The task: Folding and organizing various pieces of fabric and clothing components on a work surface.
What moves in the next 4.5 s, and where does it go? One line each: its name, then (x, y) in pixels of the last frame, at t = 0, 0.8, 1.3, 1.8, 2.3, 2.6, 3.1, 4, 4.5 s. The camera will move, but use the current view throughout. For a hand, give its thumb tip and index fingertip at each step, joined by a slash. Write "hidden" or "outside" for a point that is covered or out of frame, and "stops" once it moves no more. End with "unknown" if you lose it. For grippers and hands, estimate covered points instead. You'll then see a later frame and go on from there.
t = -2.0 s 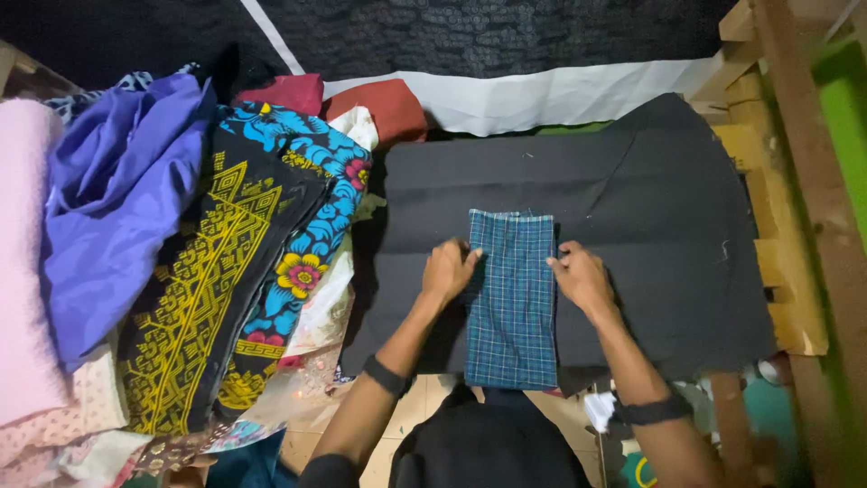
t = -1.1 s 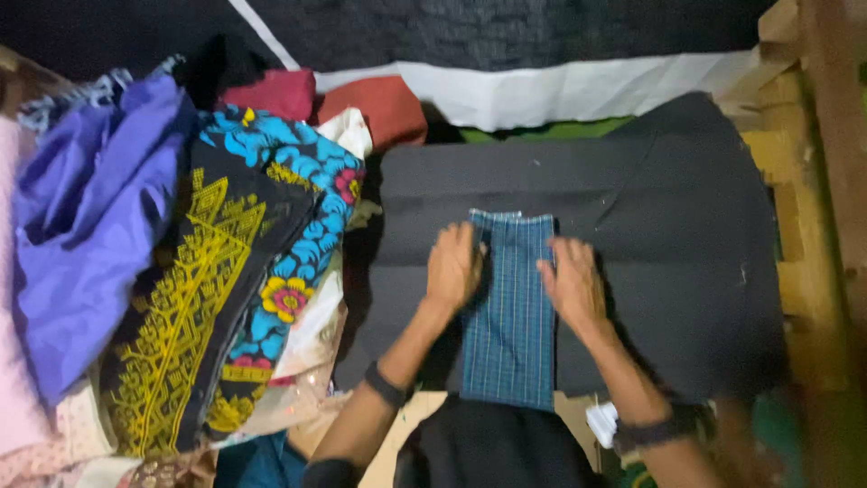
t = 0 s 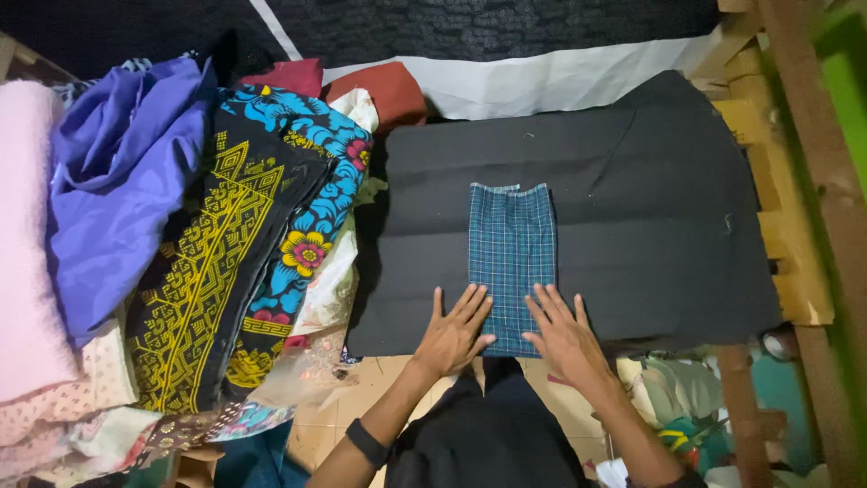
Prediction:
blue plaid cloth: (512, 274) (506, 304) (503, 290) (517, 268) (517, 253) (511, 244) (509, 248) stops
left hand: (493, 337)/(489, 296) (465, 400)/(480, 363) (452, 346)/(460, 331) (472, 260)/(470, 265) (475, 246)/(471, 230) (473, 236)/(460, 215) (477, 246)/(469, 222) (502, 262)/(482, 223) (501, 264)/(479, 226)
right hand: (525, 336)/(529, 297) (557, 385)/(530, 362) (541, 359)/(530, 331) (551, 282)/(551, 282) (543, 265)/(551, 254) (538, 248)/(547, 237) (537, 259)/(559, 232) (508, 265)/(517, 227) (506, 264)/(515, 229)

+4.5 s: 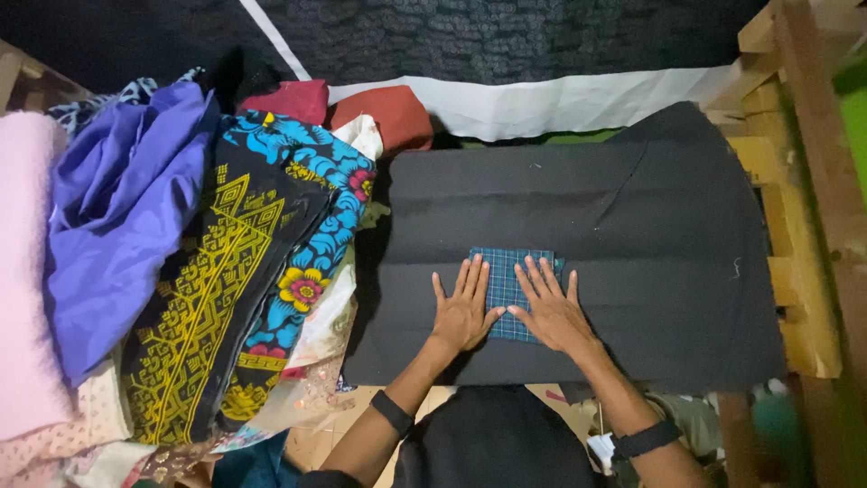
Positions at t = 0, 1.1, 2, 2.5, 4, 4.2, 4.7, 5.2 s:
blue plaid cloth: (515, 294) (487, 338) (493, 346) (520, 311) (514, 286) (532, 275) (567, 336) (628, 374)
left hand: (504, 307)/(484, 265) (449, 357)/(421, 337) (473, 337)/(482, 310) (481, 320)/(476, 306) (479, 302)/(472, 265) (485, 305)/(481, 252) (496, 350)/(521, 287) (558, 370)/(587, 311)
right hand: (510, 307)/(520, 268) (524, 339)/(538, 310) (502, 354)/(528, 283) (535, 310)/(535, 292) (551, 310)/(558, 258) (568, 308)/(583, 256) (593, 390)/(646, 342) (616, 434)/(715, 405)

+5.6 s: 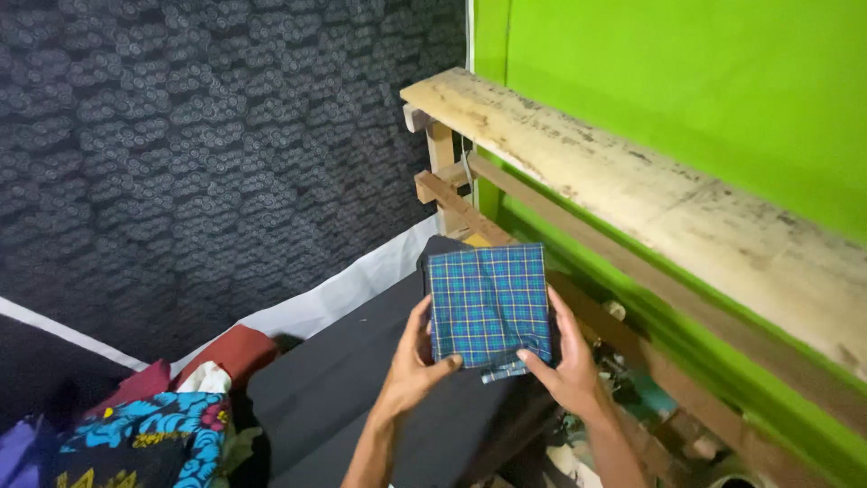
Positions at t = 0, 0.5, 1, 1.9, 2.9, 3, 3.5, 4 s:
blue plaid cloth: (489, 306) (521, 241) (504, 179) (494, 70) (505, 74) (505, 79) (504, 82) (491, 79)
left hand: (461, 361)/(436, 294) (506, 294)/(462, 230) (474, 228)/(452, 173) (468, 103)/(464, 54) (466, 103)/(475, 78) (464, 96)/(477, 74) (455, 108)/(475, 83) (458, 110)/(464, 60)
right hand: (520, 351)/(546, 288) (552, 285)/(578, 228) (524, 223)/(559, 172) (511, 95)/(521, 58) (496, 106)/(507, 88) (494, 104)/(506, 91) (515, 123)/(508, 102) (471, 131)/(492, 91)

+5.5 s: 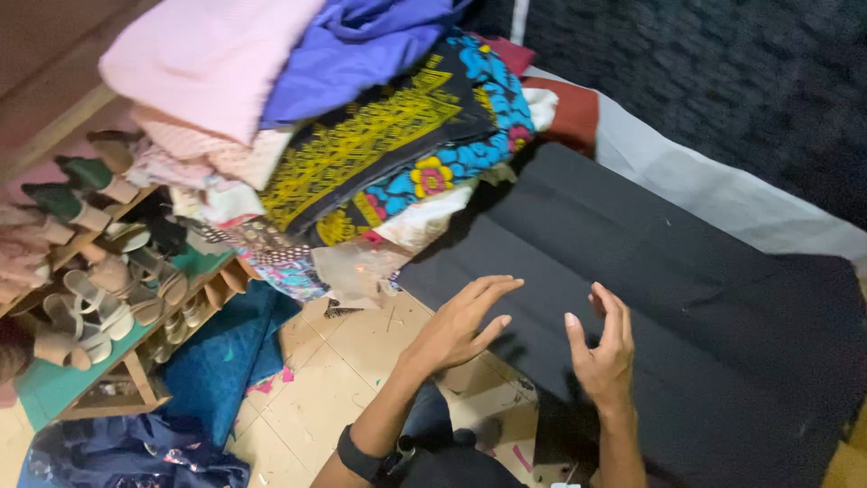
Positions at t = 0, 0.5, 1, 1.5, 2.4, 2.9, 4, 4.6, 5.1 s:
light pink cloth: (210, 54) (210, 54) (210, 54) (196, 36) (231, 89) (500, 195) (667, 291) (659, 224) (628, 233)
left hand: (506, 322)/(518, 284) (324, 228)/(318, 185) (205, 127)/(179, 83) (235, 139)/(197, 79) (219, 144)/(175, 119) (460, 185)/(463, 157) (615, 253)/(628, 234) (606, 288)/(615, 238) (617, 274)/(625, 226)
right hand: (571, 316)/(597, 286) (392, 214)/(406, 175) (247, 92)/(230, 54) (254, 89)/(213, 51) (231, 132)/(228, 114) (490, 228)/(565, 222) (623, 323)/(658, 306) (641, 268)/(668, 249) (601, 296)/(624, 282)

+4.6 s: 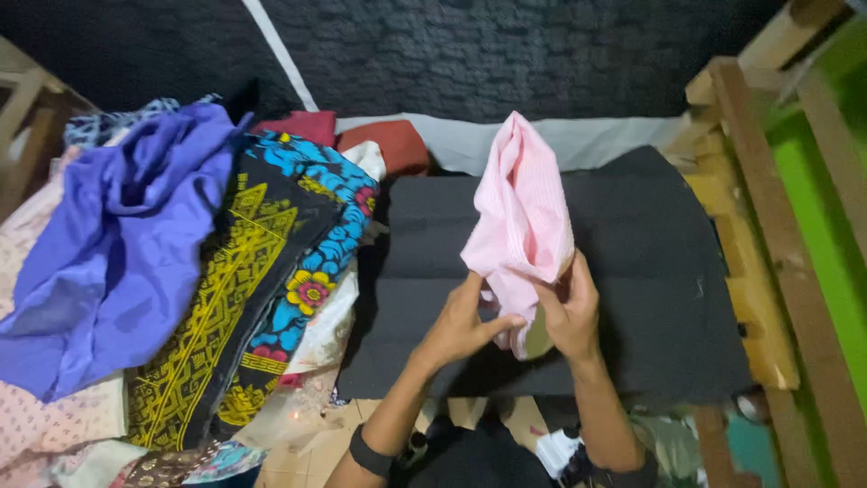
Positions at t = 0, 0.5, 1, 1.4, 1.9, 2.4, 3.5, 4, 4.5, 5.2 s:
light pink cloth: (522, 230) (509, 238) (572, 257) (520, 292) (521, 286) (512, 284) (508, 296) (531, 197) (577, 159) (556, 220)
left hand: (520, 316)/(497, 261) (518, 290)/(497, 242) (420, 237)/(411, 215) (429, 262)/(409, 239) (494, 375)/(502, 318) (506, 337)/(491, 314) (500, 316)/(494, 292) (519, 165)/(513, 154) (477, 177)/(474, 157) (561, 275)/(533, 190)
right hand: (534, 280)/(542, 248) (518, 307)/(527, 280) (705, 260)/(722, 232) (606, 282)/(629, 256) (547, 368)/(542, 299) (592, 295)/(603, 273) (559, 326)/(628, 273) (582, 201)/(585, 180) (649, 191)/(655, 164) (630, 221)/(623, 209)

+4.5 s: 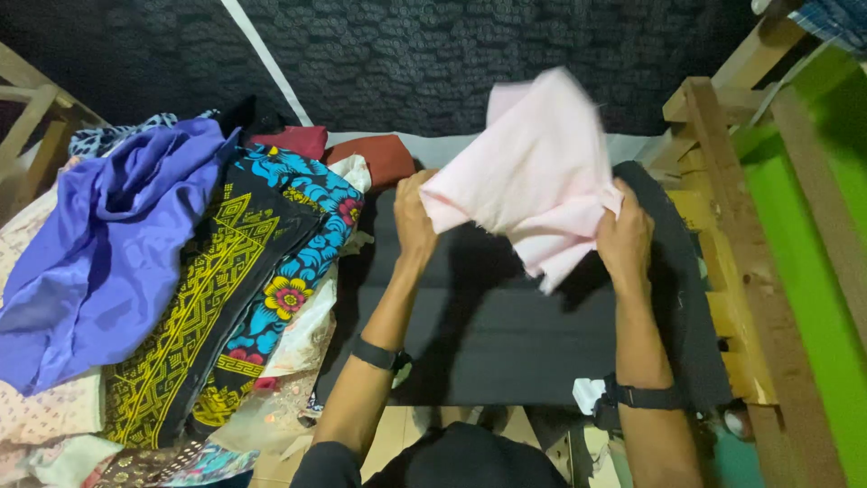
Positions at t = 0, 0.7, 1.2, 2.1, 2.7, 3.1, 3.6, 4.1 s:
light pink cloth: (531, 176) (512, 236) (504, 253) (551, 76) (507, 142) (487, 210) (486, 234) (503, 232)
left hand: (440, 194)/(437, 174) (527, 289)/(498, 206) (514, 344)/(534, 334) (476, 79)/(473, 31) (402, 86)/(410, 57) (464, 166)/(458, 156) (490, 302)/(519, 289) (458, 229)/(463, 218)
right hand: (612, 207)/(617, 181) (589, 237)/(582, 224) (570, 239)/(591, 247) (584, 97)/(606, 42) (627, 96)/(611, 82) (526, 203)/(514, 198) (509, 238)/(501, 236) (551, 215)/(537, 194)

